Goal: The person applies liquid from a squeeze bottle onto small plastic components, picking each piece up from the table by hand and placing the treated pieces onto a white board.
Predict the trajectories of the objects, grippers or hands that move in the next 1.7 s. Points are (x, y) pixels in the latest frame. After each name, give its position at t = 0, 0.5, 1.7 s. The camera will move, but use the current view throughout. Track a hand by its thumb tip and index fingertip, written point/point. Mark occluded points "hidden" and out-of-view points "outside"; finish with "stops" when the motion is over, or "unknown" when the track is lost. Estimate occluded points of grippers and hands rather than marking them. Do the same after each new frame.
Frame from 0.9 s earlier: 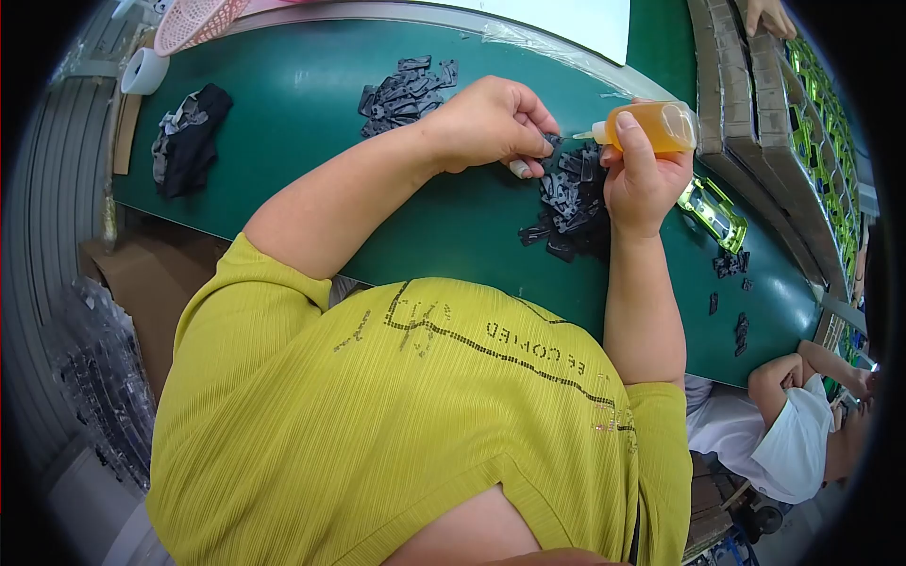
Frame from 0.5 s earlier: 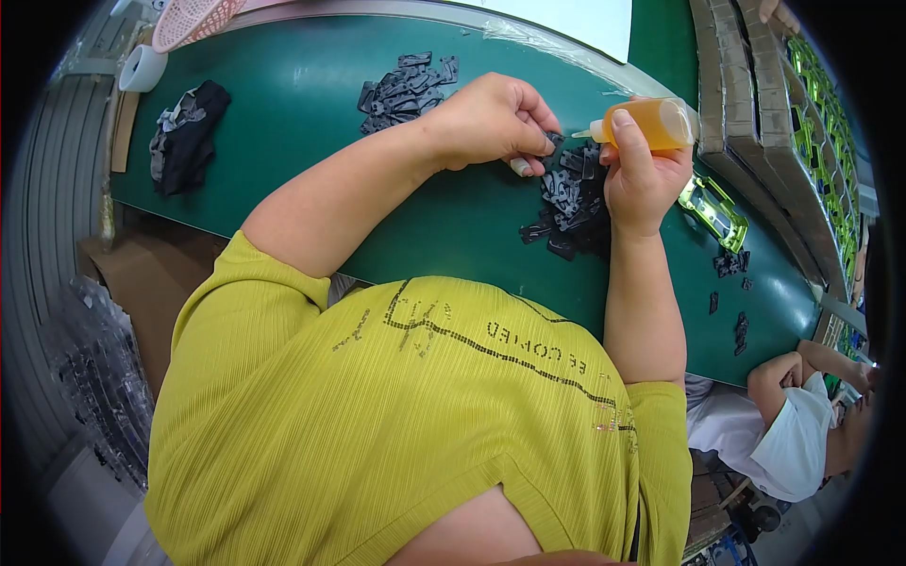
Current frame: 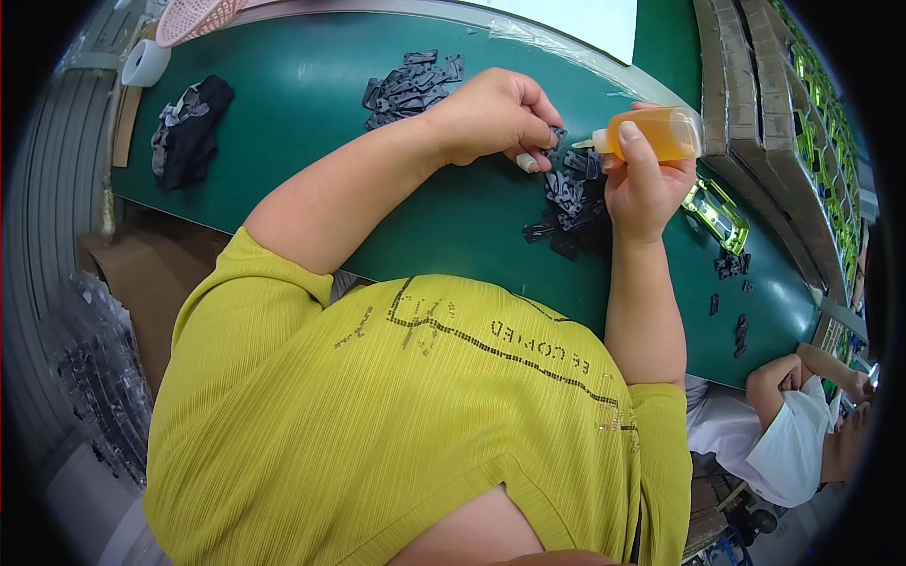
squeeze bottle of amber liquid: (650, 134) (634, 134) (752, 184)
small dark gray plastic component: (555, 141) hidden (538, 19)
right hand: (626, 127)/(640, 110) (605, 131)/(625, 109) (743, 171)/(745, 151)

